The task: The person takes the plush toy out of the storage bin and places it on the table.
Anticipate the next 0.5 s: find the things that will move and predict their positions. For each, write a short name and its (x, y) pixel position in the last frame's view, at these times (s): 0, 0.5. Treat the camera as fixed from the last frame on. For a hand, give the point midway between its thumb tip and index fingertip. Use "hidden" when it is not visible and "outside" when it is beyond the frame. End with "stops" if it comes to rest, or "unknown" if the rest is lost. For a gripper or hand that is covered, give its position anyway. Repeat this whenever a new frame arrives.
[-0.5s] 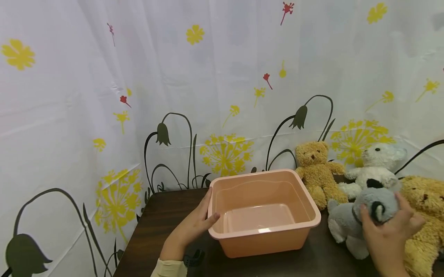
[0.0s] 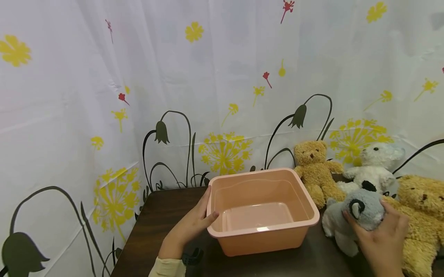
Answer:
right hand: (353, 206) (345, 214)

